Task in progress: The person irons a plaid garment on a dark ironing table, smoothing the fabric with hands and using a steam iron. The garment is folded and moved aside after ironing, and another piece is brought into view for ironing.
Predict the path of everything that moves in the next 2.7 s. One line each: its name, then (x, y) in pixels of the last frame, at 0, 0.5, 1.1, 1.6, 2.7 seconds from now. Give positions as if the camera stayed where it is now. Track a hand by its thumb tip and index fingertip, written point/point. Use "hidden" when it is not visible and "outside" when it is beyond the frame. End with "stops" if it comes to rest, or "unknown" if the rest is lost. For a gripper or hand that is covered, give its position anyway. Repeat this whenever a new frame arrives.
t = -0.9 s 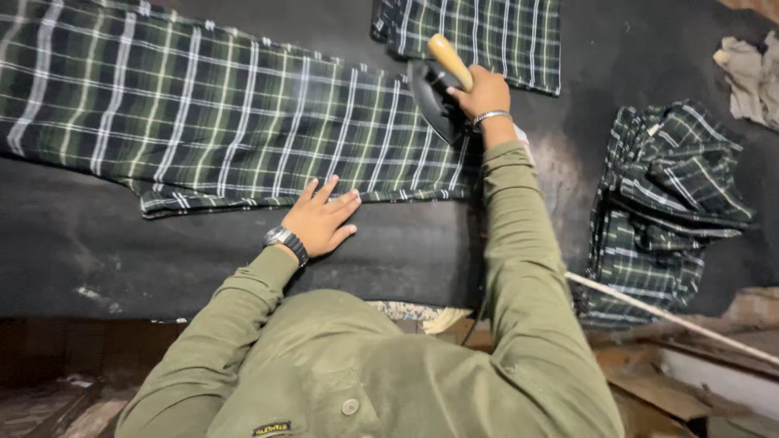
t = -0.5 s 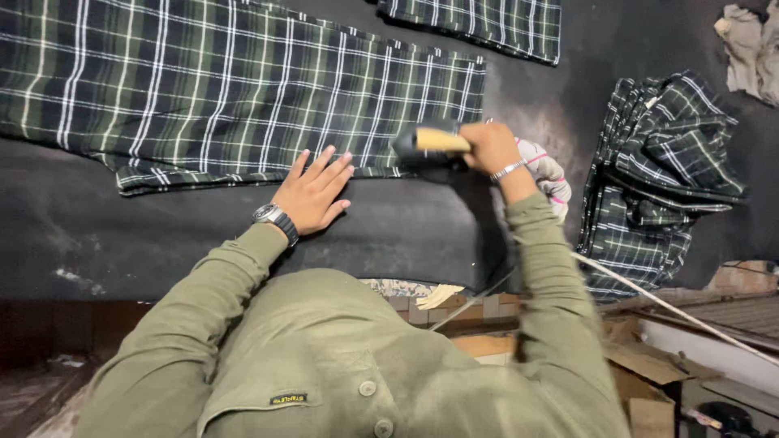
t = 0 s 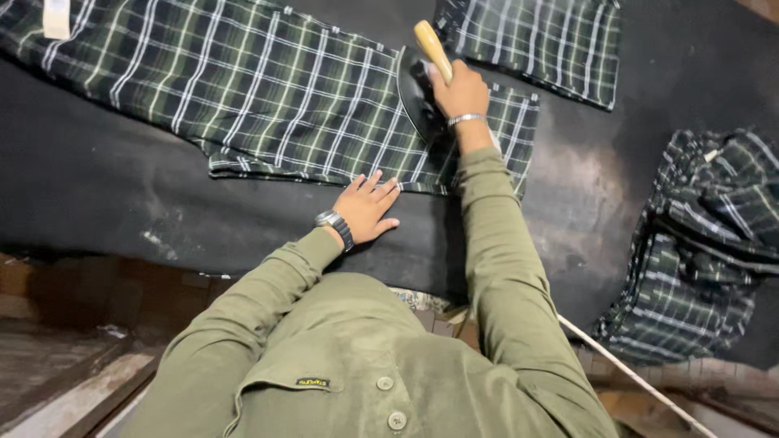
steam iron with wooden handle: (430, 88) (404, 89) (379, 112) (340, 141) (326, 161)
left hand: (397, 226)/(398, 190) (234, 180)/(232, 174) (230, 164)/(226, 164) (240, 169)/(236, 169) (191, 22)/outside
right hand: (433, 75)/(452, 85) (402, 64)/(424, 73) (377, 103)/(399, 103) (329, 151)/(351, 140) (336, 165)/(345, 157)

